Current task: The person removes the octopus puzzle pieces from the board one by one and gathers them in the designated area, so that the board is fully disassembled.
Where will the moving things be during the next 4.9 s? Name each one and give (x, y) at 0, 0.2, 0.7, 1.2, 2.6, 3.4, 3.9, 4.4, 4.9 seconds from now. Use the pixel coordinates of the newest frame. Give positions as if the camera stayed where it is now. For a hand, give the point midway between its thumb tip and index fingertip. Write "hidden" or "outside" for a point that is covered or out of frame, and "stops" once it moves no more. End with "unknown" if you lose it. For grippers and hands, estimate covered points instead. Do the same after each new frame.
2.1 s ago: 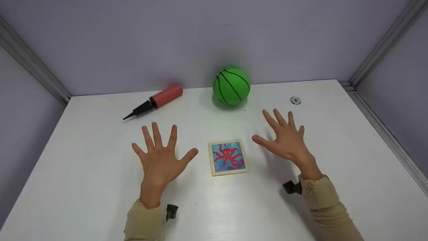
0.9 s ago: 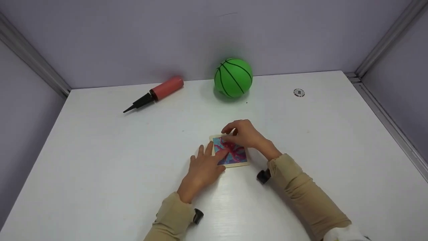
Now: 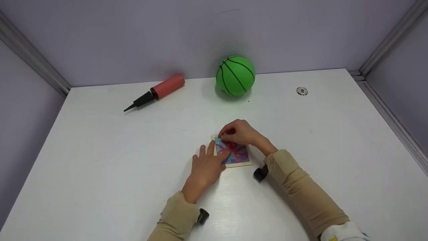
blue and red corner puzzle piece: (219, 142) (219, 141) (219, 141) (219, 141) (251, 129) (255, 126) stops
right hand: (221, 136) (221, 136) (221, 136) (221, 136) (254, 125) (257, 121) (255, 120) (239, 125) (231, 131)

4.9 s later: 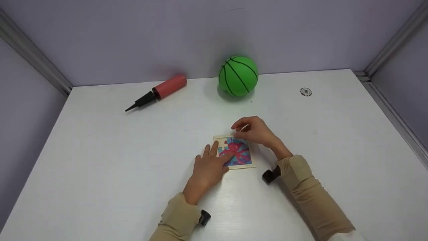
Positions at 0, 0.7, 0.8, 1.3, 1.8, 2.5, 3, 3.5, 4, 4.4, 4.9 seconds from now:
blue and red two-tab puzzle piece: (231, 141) (231, 141) (231, 141) (231, 140) (231, 140) (231, 139) (233, 129) (249, 126) (269, 122) (276, 122) (278, 125)
right hand: (234, 132) (232, 137) (232, 137) (233, 136) (233, 136) (232, 137) (236, 127) (251, 122) (270, 119) (278, 119) (282, 122)

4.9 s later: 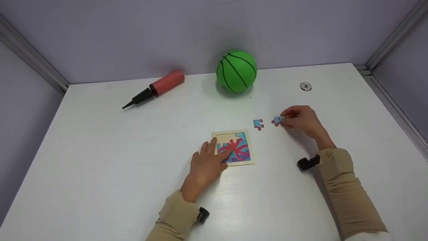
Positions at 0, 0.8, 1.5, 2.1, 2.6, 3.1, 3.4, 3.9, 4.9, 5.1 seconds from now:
blue and red corner puzzle piece: (241, 136) (241, 136) (241, 136) (241, 136) (241, 136) (240, 137) (240, 136) (241, 137) (252, 126) (259, 124)
right hand: (282, 118) (282, 118) (275, 114) (247, 126) (241, 130) (241, 133) (240, 132) (240, 133) (254, 123) (261, 122)

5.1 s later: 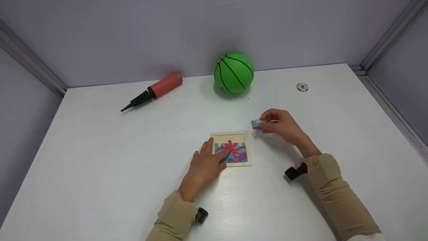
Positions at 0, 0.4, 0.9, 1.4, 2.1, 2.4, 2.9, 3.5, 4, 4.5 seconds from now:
blue and red corner puzzle piece: (257, 125) (276, 124) (290, 121) (301, 122) stops
right hand: (259, 123) (277, 120) (291, 117) (301, 117) (300, 118) (300, 117) (296, 114) (255, 120) (235, 126) (221, 137)

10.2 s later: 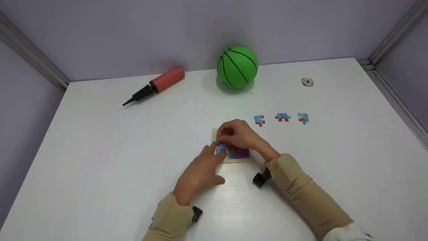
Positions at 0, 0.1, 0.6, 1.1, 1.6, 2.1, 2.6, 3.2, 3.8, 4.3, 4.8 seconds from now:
blue edge puzzle piece with red tentacles: (221, 141) (221, 141) (221, 143) (220, 144) (221, 144) (221, 144) (221, 144) (221, 145) (220, 144) (222, 137) (240, 132)
right hand: (219, 138) (219, 137) (219, 140) (220, 141) (220, 140) (220, 140) (220, 139) (220, 140) (220, 141) (223, 134) (242, 129)

